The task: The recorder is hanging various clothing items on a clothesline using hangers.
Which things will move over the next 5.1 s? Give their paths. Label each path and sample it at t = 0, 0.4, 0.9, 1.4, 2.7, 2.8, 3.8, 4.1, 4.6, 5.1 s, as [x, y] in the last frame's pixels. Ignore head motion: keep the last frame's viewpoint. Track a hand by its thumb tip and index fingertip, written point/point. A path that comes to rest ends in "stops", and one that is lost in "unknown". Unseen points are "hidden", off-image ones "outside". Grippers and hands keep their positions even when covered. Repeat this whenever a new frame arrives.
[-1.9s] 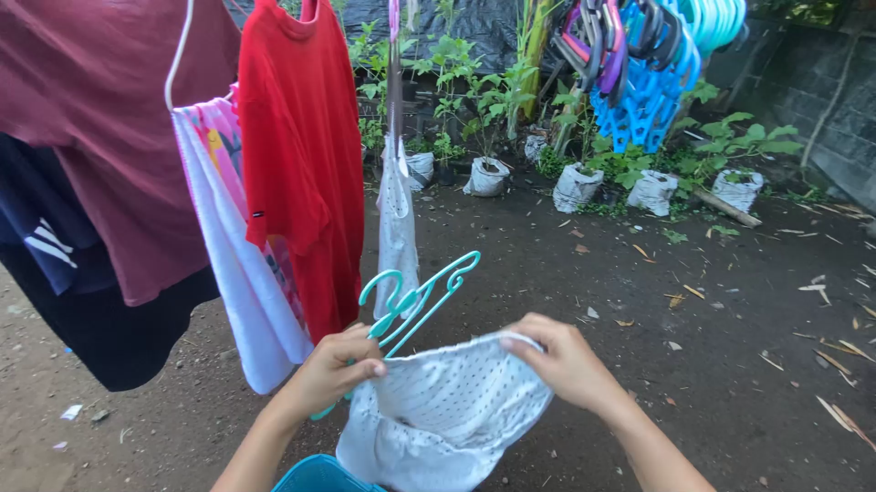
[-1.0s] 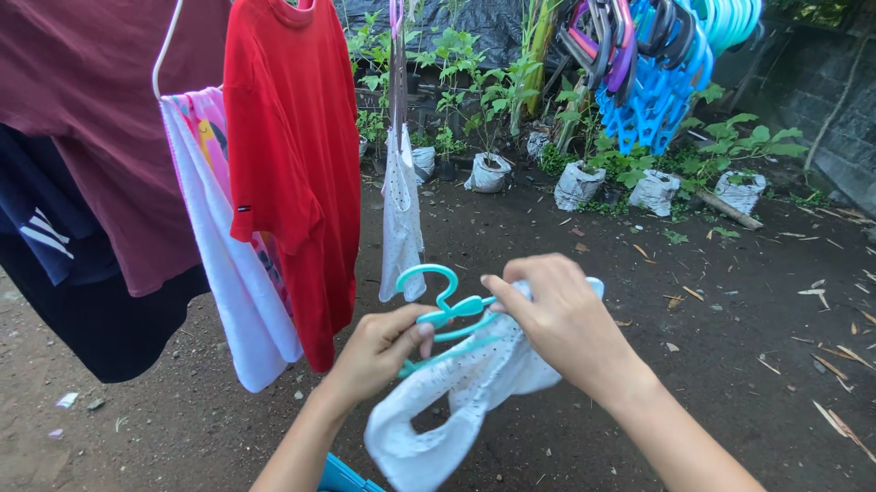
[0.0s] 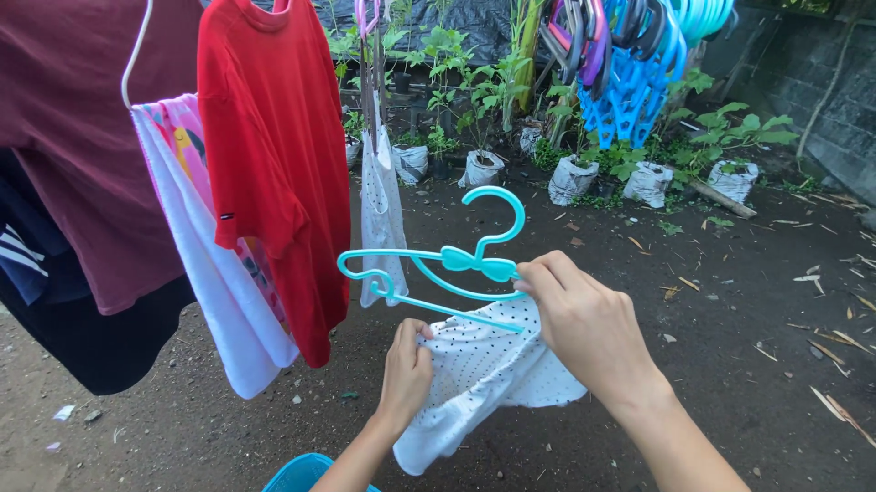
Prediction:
white polka-dot baby shirt: [486, 372] [501, 379] [467, 389] [449, 417] [470, 395] [468, 389] [503, 279] [445, 134] [418, 101] [349, 167]
small teal hanger with bow: [472, 271] [520, 261] [525, 319] [491, 351] [487, 317] [495, 309] [486, 155] outside outside hidden
left hand: [423, 344]/[426, 336] [403, 354]/[404, 328] [345, 364]/[394, 331] [411, 351]/[434, 313] [437, 302]/[447, 281] [439, 306]/[451, 265] [396, 228]/[390, 197] [335, 285]/[343, 276] [242, 345]/[251, 335] [154, 429]/[164, 419]
right hand: [523, 288]/[526, 275] [571, 280]/[571, 270] [580, 319]/[570, 306] [540, 348]/[525, 335] [535, 328]/[519, 318] [541, 318]/[526, 306] [578, 196]/[578, 163] outside outside [336, 300]/[338, 281]

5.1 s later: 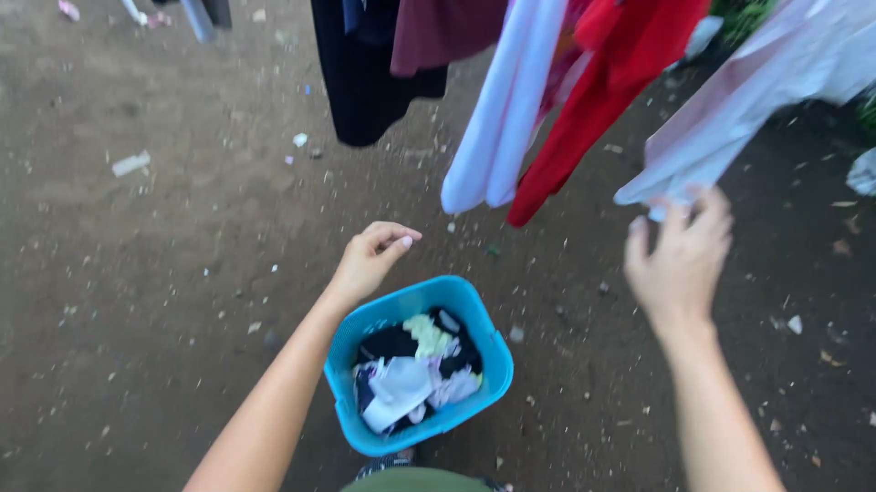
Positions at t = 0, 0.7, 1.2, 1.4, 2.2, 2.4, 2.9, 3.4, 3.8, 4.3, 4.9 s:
black drawstring shorts: [390, 342] [390, 342] [390, 342] [390, 342] [391, 345] [390, 343] [396, 338] [395, 315] [430, 327] [523, 419] outside
left hand: [408, 247]/[414, 241] [347, 379]/[352, 379] [365, 393]/[365, 393] [367, 388]/[361, 383] [383, 378]/[378, 379] [389, 377]/[382, 382] [398, 368]/[393, 376] [412, 351]/[408, 353] [391, 297]/[401, 293] [475, 395]/[466, 341] [580, 401]/[602, 411]
right hand: [638, 227]/[661, 208] [443, 397]/[441, 396] [423, 395]/[419, 396] [424, 389]/[422, 392] [401, 395]/[399, 394] [392, 396]/[396, 388] [394, 405]/[412, 374] [431, 381]/[427, 364] [477, 335]/[462, 320] [651, 421]/[570, 385] outside

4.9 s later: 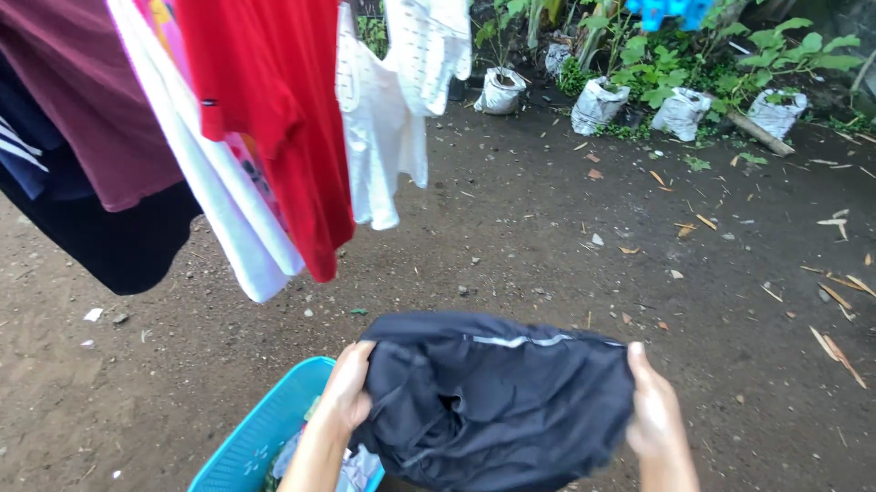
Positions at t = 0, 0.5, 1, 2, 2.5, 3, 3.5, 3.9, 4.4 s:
black drawstring shorts: [493, 399] [472, 413] [504, 422] [499, 422] [430, 427] [420, 387] [484, 429] [501, 391] [428, 384]
left hand: [381, 338]/[401, 335] [475, 352]/[482, 360] [507, 357]/[519, 364] [452, 425]/[454, 412] [389, 350]/[436, 360] [351, 323]/[388, 295] [397, 382]/[413, 382] [435, 405]/[455, 391] [408, 356]/[455, 344]
right hand: [639, 347]/[607, 351] [513, 411]/[510, 405] [519, 412]/[549, 363] [518, 366]/[505, 365] [445, 427]/[455, 399] [442, 419]/[400, 443] [556, 373]/[511, 352] [561, 380]/[528, 355] [451, 414]/[412, 439]

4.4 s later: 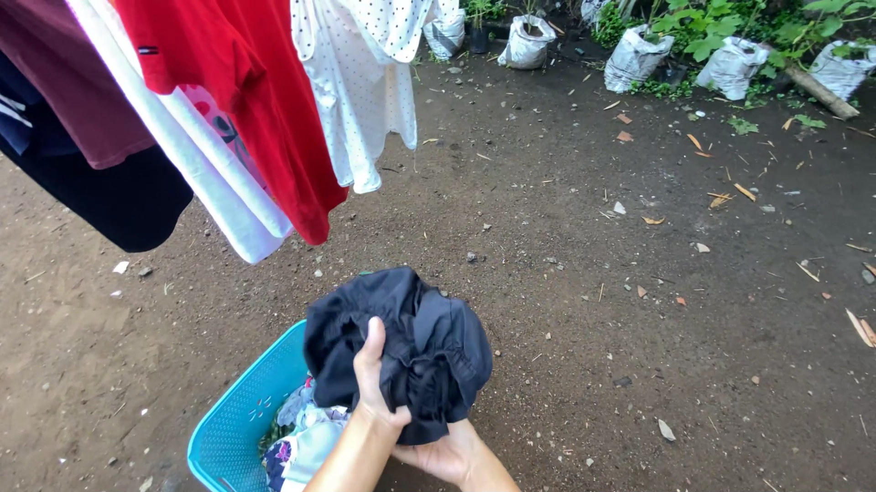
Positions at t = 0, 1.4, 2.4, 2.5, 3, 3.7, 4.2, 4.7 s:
black drawstring shorts: [404, 353] [526, 324] [460, 372] [456, 357] [446, 402] [408, 311] [354, 226] [333, 206]
left hand: [374, 321]/[427, 313] [500, 361]/[484, 316] [374, 309]/[373, 309] [371, 309]/[372, 305] [398, 307]/[414, 306] [324, 226]/[345, 206] [332, 194]/[352, 172] [287, 200]/[316, 180]
right hand: [430, 385]/[387, 406] [524, 346]/[531, 319] [505, 381]/[514, 385] [502, 393]/[512, 375] [510, 450]/[507, 432] [540, 389]/[552, 381] outside outside

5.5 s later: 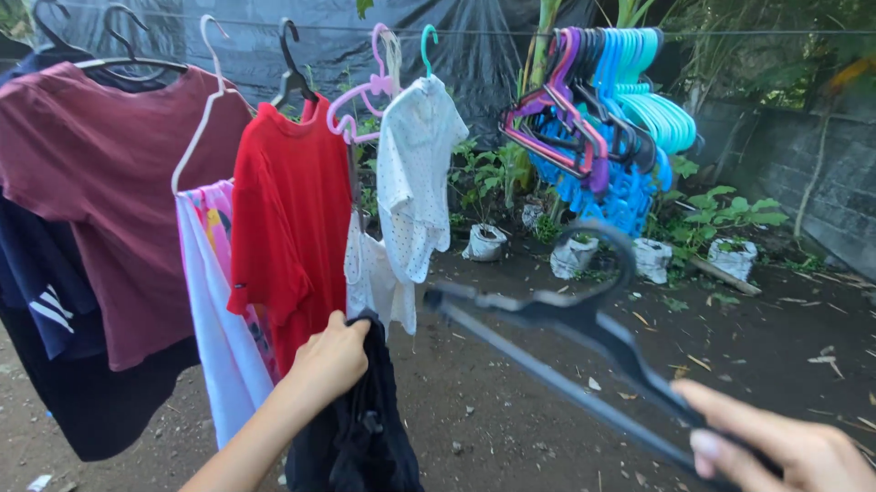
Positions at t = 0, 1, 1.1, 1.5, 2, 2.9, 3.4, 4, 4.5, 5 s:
black drawstring shorts: [359, 424] [428, 456] [433, 462] [490, 459] [413, 406] [472, 436] [477, 417] [490, 306] [493, 292] [467, 250]
black plastic hanger: [582, 328] [489, 360] [451, 374] [467, 353] [503, 317] [433, 358] [470, 344] [462, 209] [502, 144] [491, 81]
bunch of colorful hangers: [602, 130] [602, 130] [602, 130] [602, 130] [602, 130] [602, 130] [602, 130] [602, 130] [655, 133] [625, 138]
left hand: [354, 349]/[365, 329] [440, 345]/[437, 335] [407, 352]/[409, 341] [412, 336]/[412, 327] [453, 324]/[445, 319] [400, 371]/[404, 357] [364, 323]/[377, 312] [514, 286]/[495, 287] [495, 213]/[482, 221] [484, 142]/[467, 140]
right hand: [692, 430]/[681, 380] outside outside [614, 486]/[618, 436] [510, 470]/[510, 461] [573, 483]/[542, 409] [559, 395]/[563, 377] [530, 328]/[534, 315] [549, 166]/[555, 153] [545, 179]/[559, 131]

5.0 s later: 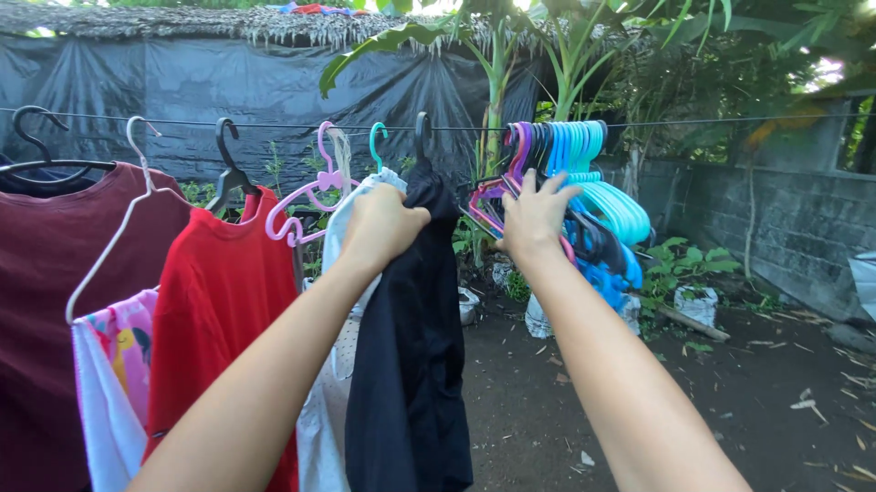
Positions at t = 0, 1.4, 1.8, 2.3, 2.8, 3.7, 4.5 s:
black drawstring shorts: [411, 342] [389, 271] [389, 271] hidden hidden hidden hidden
left hand: [420, 215]/[402, 213] [294, 379]/[293, 348] outside outside outside outside outside
right hand: [499, 247]/[510, 193] [395, 443]/[391, 423] outside outside outside outside outside

